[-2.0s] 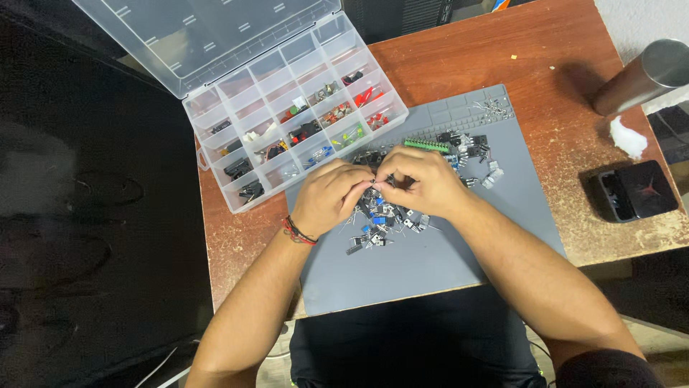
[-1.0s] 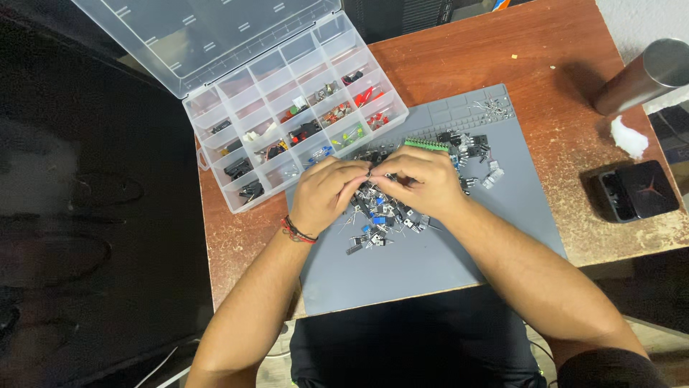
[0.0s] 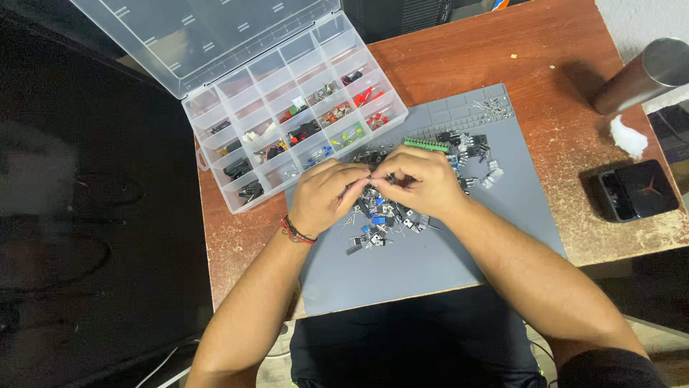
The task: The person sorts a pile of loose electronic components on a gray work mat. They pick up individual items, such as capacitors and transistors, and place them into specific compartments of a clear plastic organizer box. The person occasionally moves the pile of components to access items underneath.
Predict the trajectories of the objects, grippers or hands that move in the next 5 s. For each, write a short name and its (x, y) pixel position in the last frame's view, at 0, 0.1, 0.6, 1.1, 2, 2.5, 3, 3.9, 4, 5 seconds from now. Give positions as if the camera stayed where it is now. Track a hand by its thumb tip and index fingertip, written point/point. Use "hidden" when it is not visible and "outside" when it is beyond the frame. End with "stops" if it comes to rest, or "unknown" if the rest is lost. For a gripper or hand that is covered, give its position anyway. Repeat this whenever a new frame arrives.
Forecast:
left hand: (367, 176)/(372, 174) (368, 178)/(371, 175) (367, 180)/(372, 179) (364, 167)/(368, 157) (368, 171)/(368, 166) (369, 174)/(368, 170) (367, 171)/(369, 166) (369, 173)/(371, 165) (366, 171)/(371, 164) (362, 168)/(360, 150)
right hand: (376, 177)/(375, 178) (374, 178)/(375, 178) (374, 179)/(375, 181) (372, 178)/(378, 170) (375, 167)/(374, 171) (374, 172)/(375, 174) (376, 166)/(377, 166) (376, 167)/(374, 166) (374, 168)/(374, 167) (372, 174)/(367, 159)

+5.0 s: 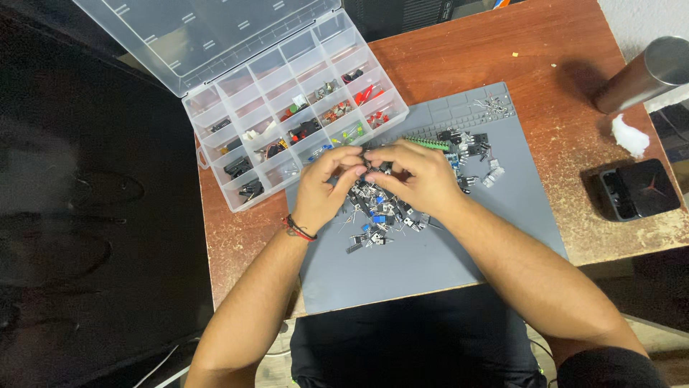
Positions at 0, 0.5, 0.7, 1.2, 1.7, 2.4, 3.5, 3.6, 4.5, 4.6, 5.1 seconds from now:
small black chip with metal pins: (366, 164) (367, 164) (371, 162) (371, 167) (368, 166) (369, 168) (366, 165) (367, 165) (218, 115) (194, 117) hidden
left hand: (362, 167)/(361, 149) (363, 167)/(364, 153) (363, 167)/(369, 157) (363, 168)/(370, 164) (364, 168)/(371, 161) (364, 169)/(371, 161) (364, 168)/(363, 159) (364, 168)/(364, 159) (216, 121)/(204, 111) (195, 126)/(189, 124) (199, 137)/(205, 124)
right hand: (372, 172)/(367, 157) (373, 172)/(369, 157) (372, 171)/(374, 154) (371, 172)/(373, 160) (377, 166)/(375, 168) (377, 170)/(379, 167) (372, 168)/(376, 163) (374, 168)/(377, 163) (382, 163)/(388, 162) stops

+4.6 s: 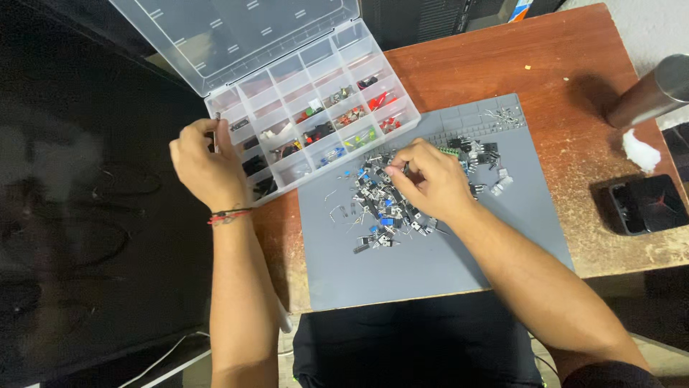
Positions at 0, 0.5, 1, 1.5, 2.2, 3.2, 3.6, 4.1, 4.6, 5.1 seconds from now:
left hand: (217, 125)/(212, 123) (220, 136)/(226, 124) (304, 153)/(312, 162) (405, 220)/(411, 209) (413, 258)/(417, 220) (405, 276)/(405, 225) (404, 287)/(411, 223) (374, 192)/(345, 203) (378, 194)/(377, 183) (383, 206)/(374, 193)
right hand: (393, 167)/(397, 166) (392, 168)/(396, 167) (407, 156)/(405, 156) (460, 119)/(444, 146) (476, 62)/(440, 82) (472, 75)/(437, 95) (473, 78)/(439, 98) (577, 158)/(553, 166) (463, 242)/(463, 223) (456, 231)/(458, 207)

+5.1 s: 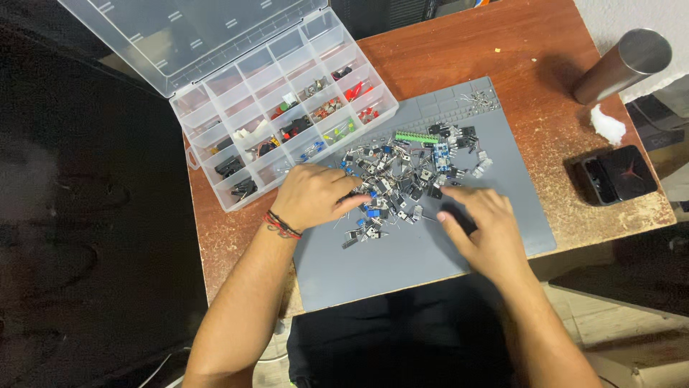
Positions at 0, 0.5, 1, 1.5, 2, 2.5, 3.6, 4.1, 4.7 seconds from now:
left hand: (368, 197)/(357, 186) (349, 175)/(359, 171) (338, 171)/(354, 155) (360, 204)/(355, 196) (360, 180)/(355, 176) (350, 171)/(360, 150) (370, 197)/(361, 165) (372, 203)/(368, 173) (367, 185)/(368, 159)
right hand: (442, 217)/(442, 192) (389, 126)/(390, 127) (409, 108)/(420, 128) (411, 103)/(422, 126) (415, 98)/(424, 125) (417, 98)/(426, 126) (396, 185)/(387, 169) (394, 178)/(390, 176) (388, 171)/(388, 168)

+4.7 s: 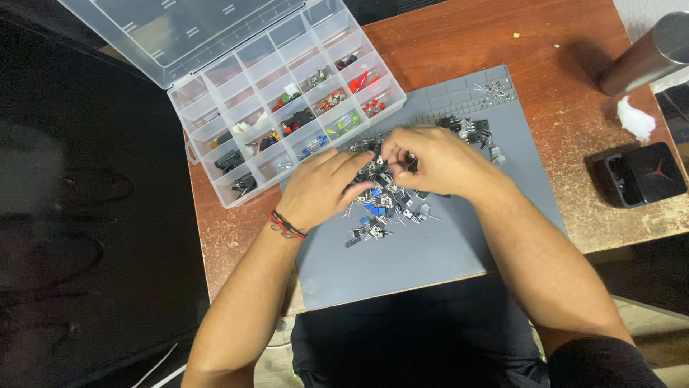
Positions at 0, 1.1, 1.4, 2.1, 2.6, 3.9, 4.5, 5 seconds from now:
tiny black component with leads: (380, 161) (374, 170) (373, 170) (372, 168) (368, 163) (373, 177) (366, 171) (368, 171)
left hand: (371, 183)/(373, 155) (365, 174)/(366, 175) (365, 173)/(366, 175) (367, 172)/(368, 169) (364, 165)/(366, 152) (370, 181)/(370, 153) (362, 174)/(353, 148) (366, 173)/(364, 157)
right hand: (394, 168)/(393, 164) (381, 173)/(386, 171) (380, 172)/(388, 172) (377, 169)/(379, 168) (376, 162)/(368, 157) (371, 184)/(372, 176) (369, 173)/(368, 167) (372, 172)/(370, 170)

